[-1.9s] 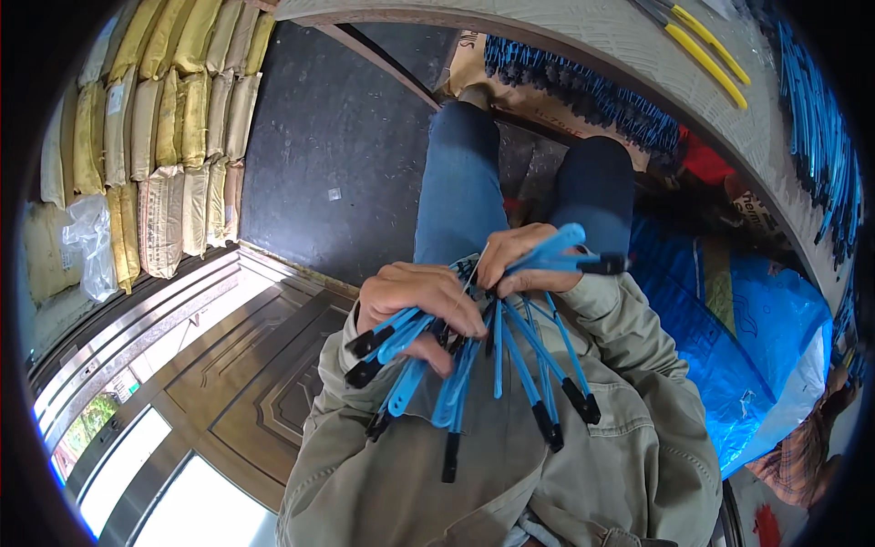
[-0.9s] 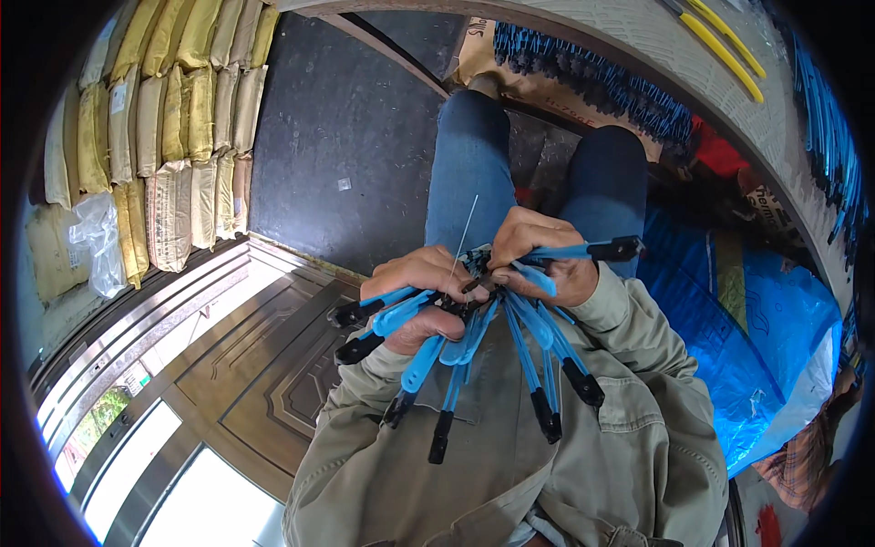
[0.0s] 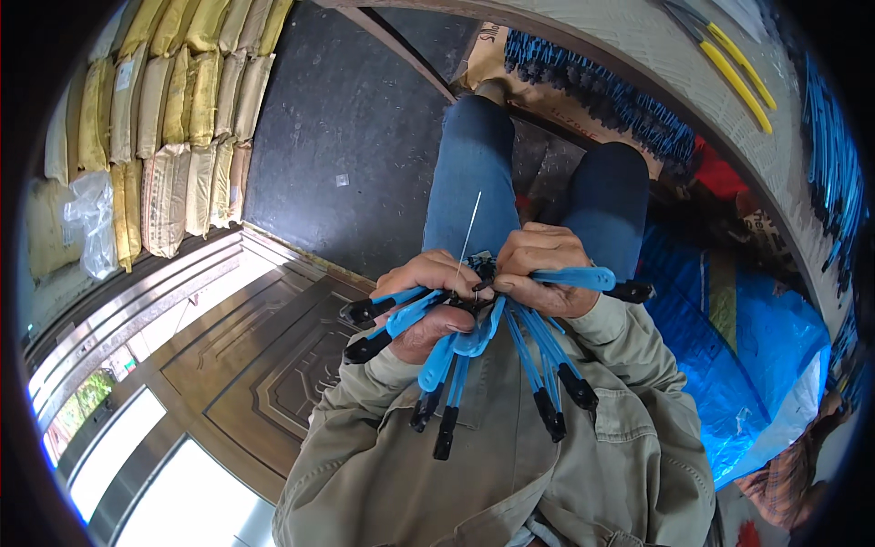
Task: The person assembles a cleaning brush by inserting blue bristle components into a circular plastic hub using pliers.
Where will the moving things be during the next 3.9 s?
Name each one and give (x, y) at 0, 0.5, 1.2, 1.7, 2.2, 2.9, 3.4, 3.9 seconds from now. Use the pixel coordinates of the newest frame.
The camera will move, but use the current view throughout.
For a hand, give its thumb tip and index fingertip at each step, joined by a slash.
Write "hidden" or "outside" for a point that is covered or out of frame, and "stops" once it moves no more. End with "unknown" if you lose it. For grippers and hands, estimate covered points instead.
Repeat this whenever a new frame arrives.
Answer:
bundle of blue ribs with black tips: (479, 315) (496, 324) (507, 314) (496, 317) (489, 334) (501, 299) (524, 309) (534, 306)
left hand: (469, 332)/(463, 289) (502, 331)/(480, 291) (507, 317)/(497, 290) (495, 302)/(496, 293) (482, 299)/(483, 295) (508, 326)/(486, 299) (536, 314)/(510, 294) (543, 315)/(513, 287)
right hand: (496, 289)/(514, 285) (512, 300)/(518, 287) (507, 315)/(512, 287) (517, 338)/(513, 306) (512, 361)/(508, 320) (529, 301)/(537, 270) (530, 306)/(539, 274) (534, 296)/(536, 273)

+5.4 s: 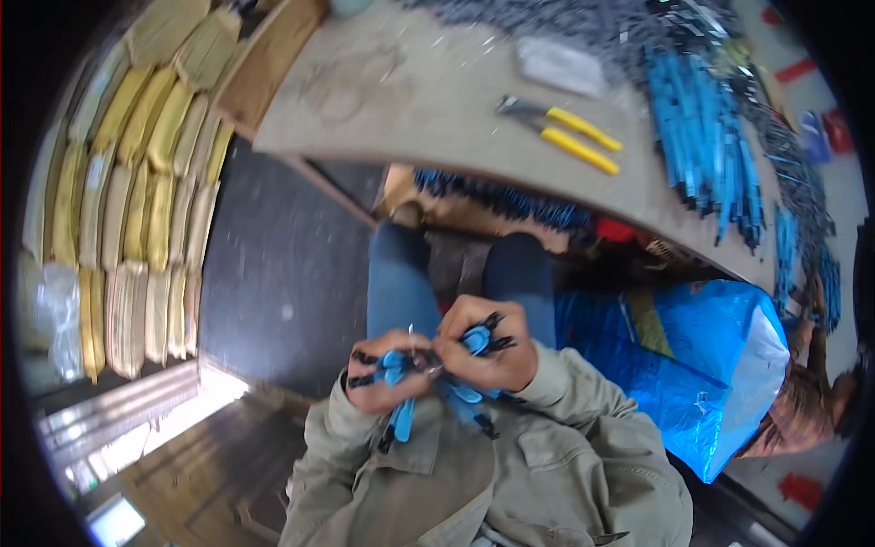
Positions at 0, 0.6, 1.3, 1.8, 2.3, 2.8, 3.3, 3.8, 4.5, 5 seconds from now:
bundle of blue ribs with black tips: (435, 372) (403, 325) (414, 321) (454, 368) (459, 378) (465, 379) (462, 382) (458, 383) (453, 384) (445, 404)
gray plastic hub: hidden hidden hidden (462, 329) (465, 362) (470, 364) (463, 357) (458, 365) (452, 365) (453, 390)
left hand: (436, 374)/(428, 356) (395, 338)/(402, 312) (414, 349)/(427, 326) (450, 371)/(456, 339) (459, 381)/(462, 351) (463, 386)/(467, 356) (457, 383)/(446, 357) (455, 387)/(438, 361) (447, 379)/(447, 346) (392, 368)/(439, 336)
right hand: (445, 343)/(456, 339) (487, 154)/(453, 128) outside (489, 333)/(442, 267) (479, 376)/(461, 332) (474, 377)/(461, 342) (471, 353)/(467, 343) (466, 367)/(466, 350) (460, 383)/(463, 339) (469, 411)/(460, 372)

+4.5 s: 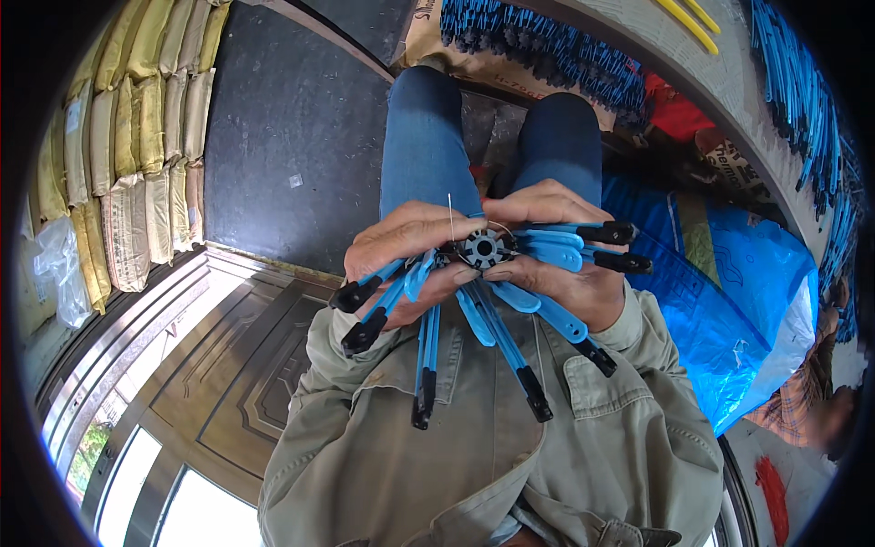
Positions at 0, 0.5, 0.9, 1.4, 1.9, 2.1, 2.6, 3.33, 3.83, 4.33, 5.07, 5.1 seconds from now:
bundle of blue ribs with black tips: (481, 276) (469, 308) (469, 298) (466, 311) (465, 223) (447, 175) (455, 180) (461, 172) (420, 119) (435, 253) (459, 258) (460, 255)
gray plastic hub: (483, 249) (481, 287) (487, 278) (476, 295) (489, 220) (457, 176) (465, 186) (475, 185) (450, 216) (429, 243) (443, 255) (446, 254)
left hand: (473, 268)/(476, 222) (393, 254)/(466, 206) (440, 291)/(452, 275) (437, 292)/(440, 269) (398, 137)/(405, 122) (402, 262)/(343, 209) (452, 221)/(441, 161) (474, 223)/(451, 163) (413, 111)/(435, 99) (457, 277)/(449, 219) (490, 254)/(460, 219) (489, 253)/(461, 220)
right hand: (492, 276)/(501, 213) (500, 318)/(493, 261) (504, 314)/(500, 259) (494, 331)/(482, 273) (494, 255)/(486, 202) (470, 210)/(479, 166) (449, 224)/(474, 176) (476, 226)/(479, 149) (455, 144)/(442, 143) (453, 256)/(463, 244) (468, 251)/(472, 239) (473, 248)/(479, 237)

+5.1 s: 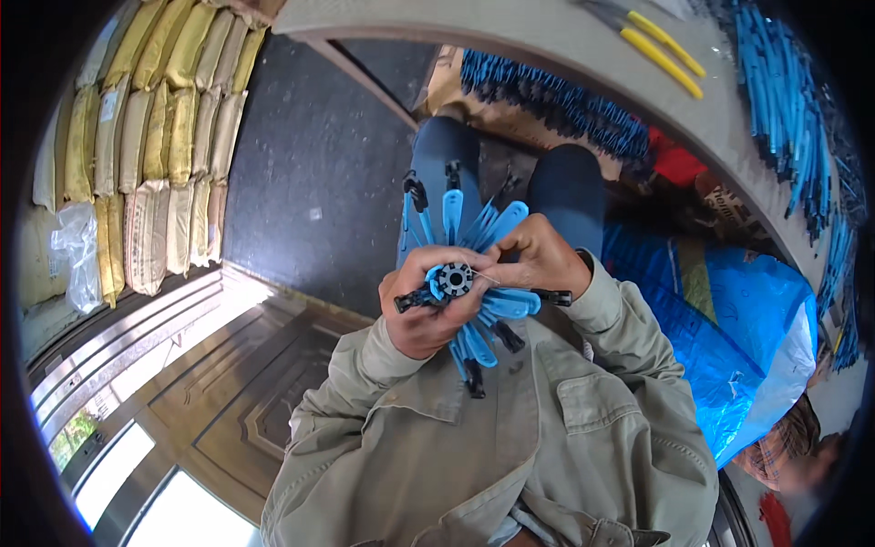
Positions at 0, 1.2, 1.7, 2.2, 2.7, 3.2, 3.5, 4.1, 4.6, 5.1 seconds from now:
bundle of blue ribs with black tips: (468, 283) (473, 283) (448, 240) (459, 265) (456, 267) (454, 292) (443, 287) (446, 300) (458, 303) (458, 278)
gray plastic hub: (455, 279) (464, 279) (444, 253) (442, 270) (443, 270) (441, 293) (429, 287) (432, 299) (447, 298) (444, 280)
yellow-handled pliers: (652, 44) (652, 44) (627, 20) (547, 225) (528, 253) (528, 303) (515, 266) (531, 307) (541, 317) (523, 269)
left hand: (493, 281)/(470, 251) (491, 282)/(485, 256) (480, 271)/(474, 239) (481, 286)/(472, 252) (481, 298)/(472, 247) (473, 341)/(487, 273) (483, 320)/(476, 251) (471, 351)/(489, 274) (479, 353)/(500, 282) (494, 317)/(479, 249)
right hand: (480, 278)/(486, 269) (517, 261)/(517, 244) (636, 42)/(657, 37) (566, 185)/(550, 179) (563, 248)/(569, 225) (589, 346)/(578, 323) (570, 265)/(550, 239) (573, 331)/(550, 283) (595, 355)/(559, 311) (563, 278)/(544, 245)

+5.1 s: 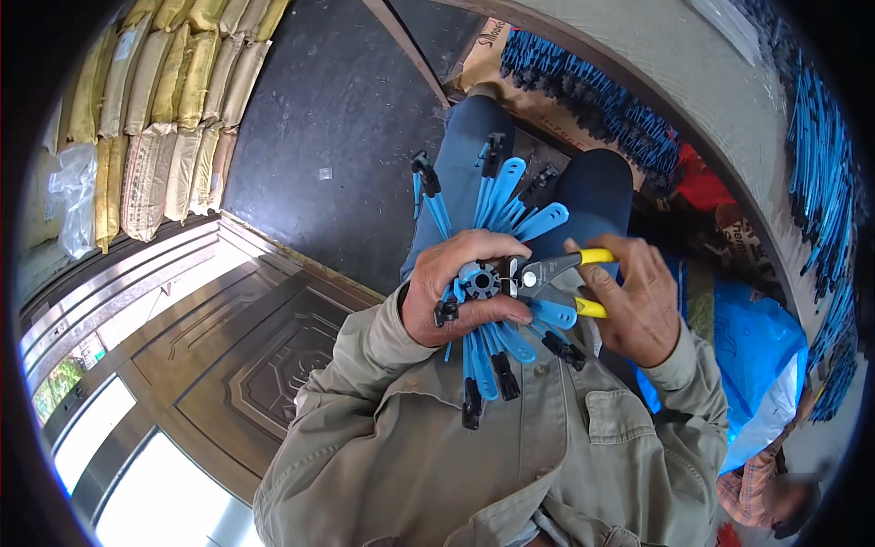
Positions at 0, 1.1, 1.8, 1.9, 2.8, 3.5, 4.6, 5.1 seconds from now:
bundle of blue ribs with black tips: (489, 278) (522, 271) outside outside outside stops
gray plastic hub: (481, 280) (509, 275) hidden hidden hidden hidden hidden hidden
yellow-handled pliers: (561, 280) (600, 286) (733, 97) (728, 86) (746, 113) stops
bunch of loose blue ribs with black tips: hidden hidden hidden hidden hidden (686, 133) (713, 120) (680, 91)
left hand: (525, 326)/(524, 255) (536, 334)/(537, 277) unknown
right hand: (592, 293)/(583, 258) (626, 327)/(631, 288) (726, 134)/(753, 130) (736, 135)/(759, 132) unknown

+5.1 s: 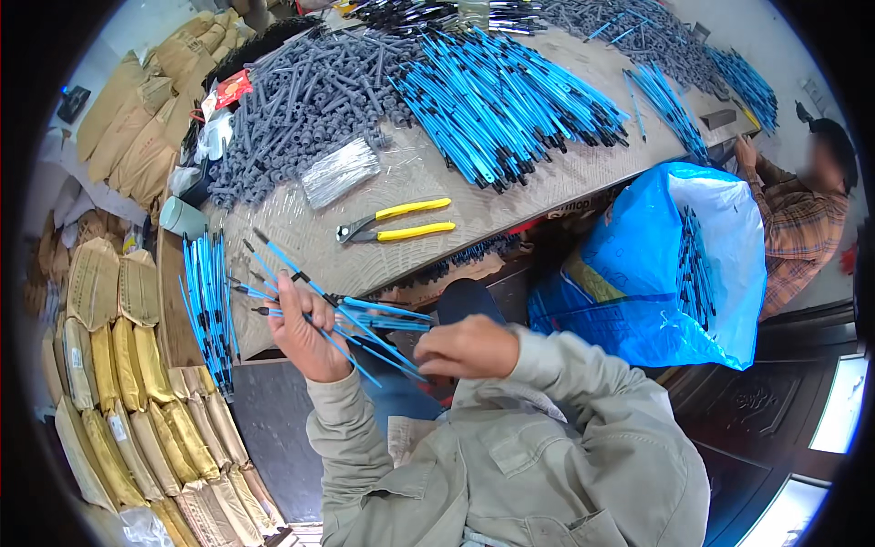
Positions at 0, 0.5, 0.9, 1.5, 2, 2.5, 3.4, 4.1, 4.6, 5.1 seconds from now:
bunch of loose blue ribs with black tips: (335, 312) (344, 335) (383, 331) (362, 283) (366, 278) (353, 273) (383, 322) (347, 298) (373, 315) (366, 298)
left hand: (276, 284)/(284, 272) (279, 318)/(286, 294) (364, 314)/(384, 306) (341, 255)/(362, 235) (355, 258)/(344, 254) (335, 249)/(336, 230) (340, 294)/(369, 301) (318, 268)/(336, 244) (349, 293)/(342, 276) (367, 280)/(341, 257)
right hand: (429, 354)/(431, 345) (481, 77)/(489, 74) (518, 14)/(527, 20) (448, 265)/(453, 261) (425, 301)/(434, 290) (418, 282)/(424, 272) (501, 51)/(510, 48) (425, 260)/(419, 282) (412, 311)/(395, 314) (412, 302)/(406, 301)

